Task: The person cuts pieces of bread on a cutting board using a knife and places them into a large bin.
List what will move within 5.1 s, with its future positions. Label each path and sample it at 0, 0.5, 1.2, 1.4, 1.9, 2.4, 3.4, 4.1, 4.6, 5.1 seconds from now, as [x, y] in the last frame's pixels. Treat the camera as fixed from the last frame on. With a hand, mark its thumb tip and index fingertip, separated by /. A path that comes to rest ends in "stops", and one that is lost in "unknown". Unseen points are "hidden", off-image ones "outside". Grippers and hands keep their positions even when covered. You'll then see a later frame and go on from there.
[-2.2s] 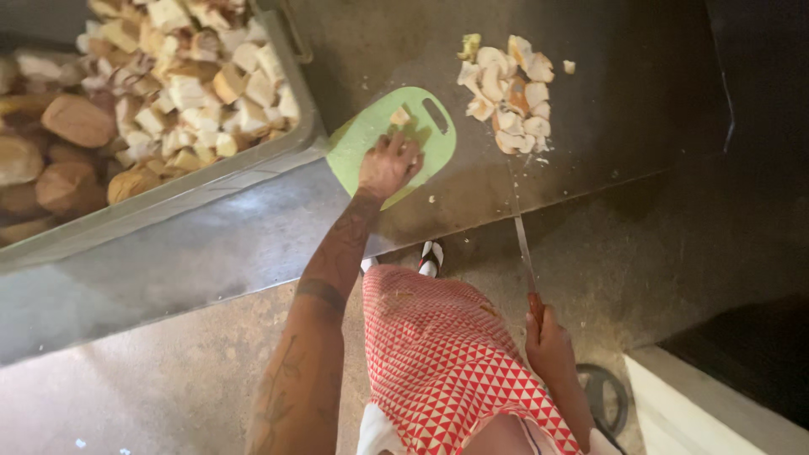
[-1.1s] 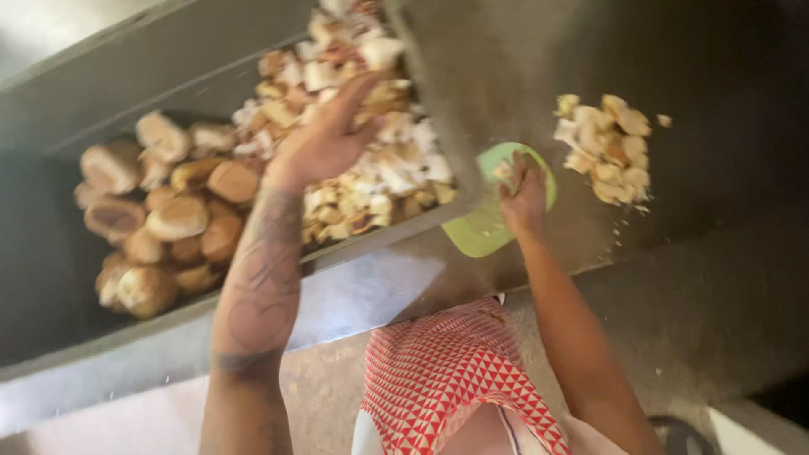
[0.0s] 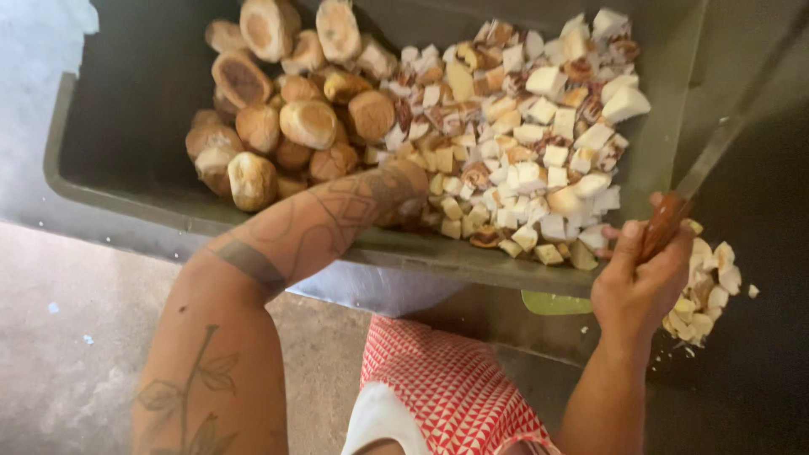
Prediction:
long knife with wooden handle: [718, 142] [722, 145] [653, 115] [650, 107] [666, 134] [612, 327] [568, 239] [546, 269] [535, 333] [569, 328]
green cutting board: [559, 301] [559, 301] [559, 301] [559, 301] [559, 301] [559, 301] [559, 301] [559, 301] [559, 301] [559, 274]
round golden bread roll: [402, 202] [562, 146] [476, 36] [517, 4] [693, 136] [608, 275] [578, 249] [595, 254] [597, 243] [575, 276]
left hand: [422, 208]/[425, 178] [475, 175]/[528, 89] outside/[477, 12] outside [563, 154]/[578, 30] [570, 278]/[585, 240] [535, 246]/[545, 210] [536, 245]/[580, 231] [551, 235]/[562, 212] [549, 256]/[529, 239]
right hand: [644, 218]/[664, 197] [643, 237]/[654, 219] [622, 236]/[646, 231] [620, 225]/[646, 221] [619, 211]/[633, 201] [594, 386]/[608, 375] [557, 304]/[562, 295] [540, 308]/[546, 307] [542, 411]/[545, 410] [571, 404]/[579, 397]

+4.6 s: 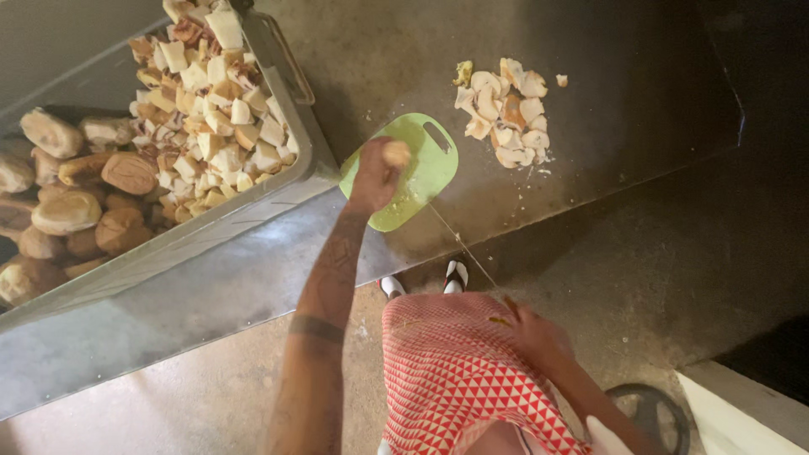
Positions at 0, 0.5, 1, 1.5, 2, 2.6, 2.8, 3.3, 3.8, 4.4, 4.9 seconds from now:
long knife with wooden handle: [470, 255] [475, 234] [470, 256] [450, 242] [449, 244] [469, 253] [465, 247] [443, 233] [468, 251] [444, 237] [443, 244]
green cutting board: [401, 172] [403, 200] stops
round golden bread roll: [393, 155] [406, 193] [411, 198] [417, 200] [414, 201] [410, 198] [413, 195] [415, 193] stops
left hand: [396, 170]/[391, 145] [407, 188]/[390, 184] [393, 222]/[406, 179] [406, 205]/[423, 190] [404, 198]/[416, 188] [416, 222]/[396, 185] [414, 216]/[400, 188] [410, 213]/[398, 189] [406, 220]/[396, 182] [407, 209]/[403, 199] [404, 210]/[401, 203]
right hand: [513, 320]/[521, 317] [513, 300]/[523, 288] [512, 314]/[521, 302] [482, 289]/[491, 286] [487, 303]/[492, 286] [511, 316]/[518, 302] [504, 306]/[509, 298] [464, 271]/[471, 264] [504, 304]/[513, 298] [470, 278]/[477, 272] [474, 291]/[483, 283]

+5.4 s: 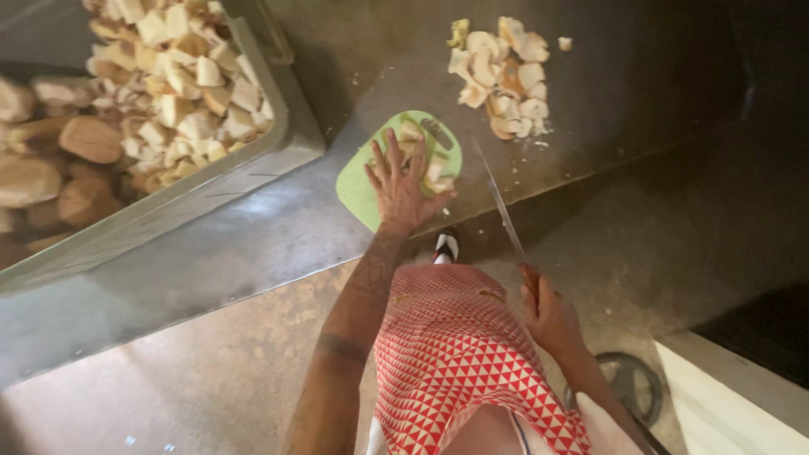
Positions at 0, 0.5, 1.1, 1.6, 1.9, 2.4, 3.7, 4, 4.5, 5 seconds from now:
long knife with wooden handle: [506, 220] [508, 221] [487, 215] [482, 197] [509, 210] [467, 161] [565, 184] [565, 184] [495, 200] [491, 214]
round golden bread roll: [417, 158] [420, 158] [345, 209] outside outside outside hidden hidden hidden hidden
oval brown bread roll: [91, 139] [91, 139] [91, 139] [91, 139] [91, 139] [91, 139] [91, 139] [91, 139] [91, 139] [126, 46]
left hand: [452, 197]/[417, 140] [432, 177]/[420, 159] [375, 204]/[355, 179] [264, 51]/outside [463, 172]/[479, 141] [378, 192]/[380, 174] [389, 219]/[390, 165] [375, 226]/[375, 181] [347, 235]/[349, 188] [95, 4]/outside
right hand: [523, 291]/[533, 285] [522, 289]/[532, 283] [502, 266]/[513, 263] [499, 266]/[510, 259] [509, 272]/[521, 264] [485, 232]/[501, 216] [486, 322]/[504, 317] [483, 322]/[495, 317] [462, 259]/[477, 239] [487, 249]/[486, 256]

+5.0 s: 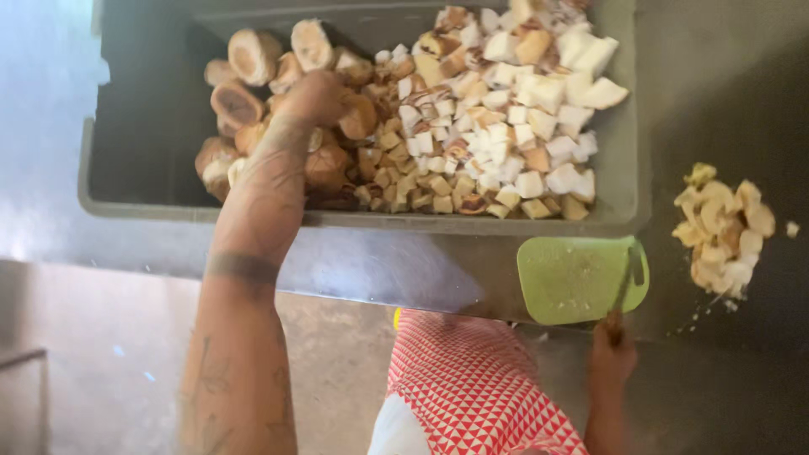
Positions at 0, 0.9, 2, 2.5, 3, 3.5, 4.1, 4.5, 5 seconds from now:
long knife with wooden handle: [622, 293] [659, 194] [754, 299] [722, 239] [707, 250] [673, 205] [726, 255] [703, 249] [719, 238]
oval brown bread roll: [354, 115] [419, 111] [606, 214] [600, 185] [596, 198] [597, 200] [593, 196] [583, 202] [609, 190]
thin bread crust slice: hidden hidden hidden hidden hidden hidden [679, 205] [744, 191] [744, 191]
left hand: [346, 88]/[349, 67] [420, 148]/[380, 83] [605, 213]/[600, 193] [617, 189]/[590, 164] [609, 204]/[602, 181] [608, 207]/[606, 184] [600, 194]/[585, 187] [584, 200]/[570, 184] [617, 203]/[590, 178]
right hand: [601, 321]/[598, 328] [628, 248]/[631, 249] [726, 320]/[731, 307] [717, 308]/[720, 293] [712, 326]/[715, 298] [659, 258]/[659, 247] [707, 295]/[717, 296] [687, 303]/[687, 290] [699, 304]/[701, 283]

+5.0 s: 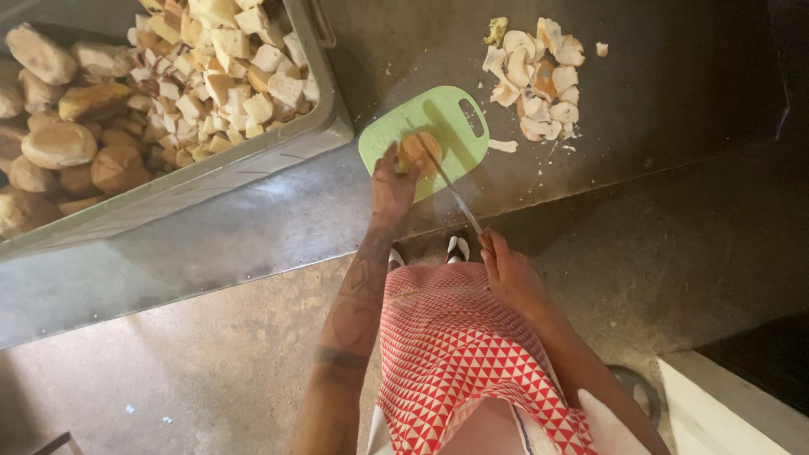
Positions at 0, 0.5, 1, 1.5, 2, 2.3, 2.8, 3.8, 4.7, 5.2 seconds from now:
long knife with wooden handle: [458, 198] [476, 213] [461, 203] [467, 200] [467, 210] [452, 180] [464, 205] [470, 216] [473, 225] [426, 171]
oval brown bread roll: [420, 153] [422, 157] [418, 155] [421, 152] [424, 151] [428, 150] [431, 150] [423, 134] [427, 172] [424, 171]
left hand: [417, 167]/[392, 143] [423, 186]/[417, 139] [418, 154]/[401, 140] [421, 152]/[403, 129] [423, 153]/[407, 129] [426, 154]/[413, 129] [426, 153]/[416, 129] [415, 145]/[417, 119] [409, 180]/[433, 162] [411, 168]/[427, 159]
right hand: [485, 254]/[489, 234] [504, 272]/[506, 255] [487, 256]/[489, 241] [489, 253]/[491, 238] [496, 271]/[499, 252] [479, 242]/[483, 233] [486, 263]/[490, 255] [502, 279]/[506, 273] [510, 277]/[517, 266] [453, 216]/[462, 211]

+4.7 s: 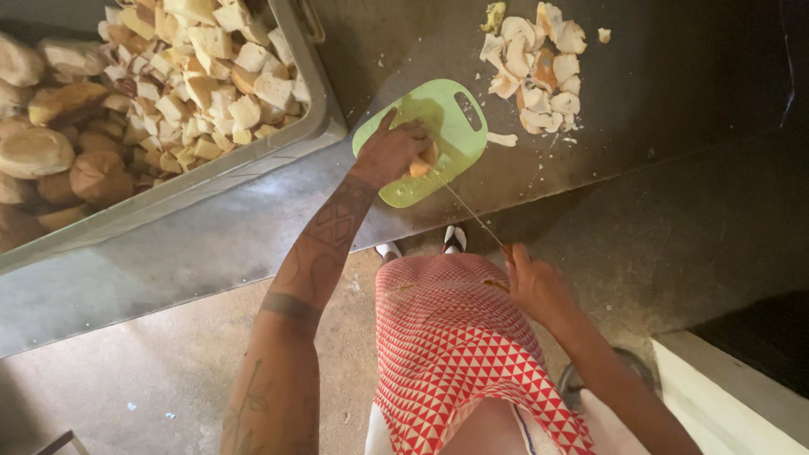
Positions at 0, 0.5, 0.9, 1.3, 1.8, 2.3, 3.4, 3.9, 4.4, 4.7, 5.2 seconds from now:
long knife with wooden handle: [470, 212] [421, 157] [481, 228] [467, 211] [444, 194] [437, 188] [439, 194] [417, 172] [459, 217] [540, 217] [548, 225]
oval brown bread roll: [422, 158] [419, 157] [416, 157] [408, 153] [410, 150] [412, 146] [420, 146] [415, 147] [417, 145] [415, 136] [405, 116]
left hand: [404, 167]/[428, 147] [405, 154]/[422, 145] [402, 161]/[417, 145] [417, 173]/[396, 138] [413, 174]/[398, 146] [412, 172]/[393, 146] [408, 174]/[402, 158] [407, 176]/[398, 155] [413, 179]/[391, 143] [448, 167]/[415, 112] [421, 127]/[411, 104]
right hand: [509, 265]/[516, 254] [450, 203]/[460, 197] [530, 291]/[532, 280] [511, 281]/[515, 267] [475, 240]/[483, 235] [469, 236]/[477, 227] [474, 245]/[483, 238] [446, 218]/[456, 213] [511, 290]/[516, 285] [551, 288]/[558, 280] [555, 287]/[561, 279]

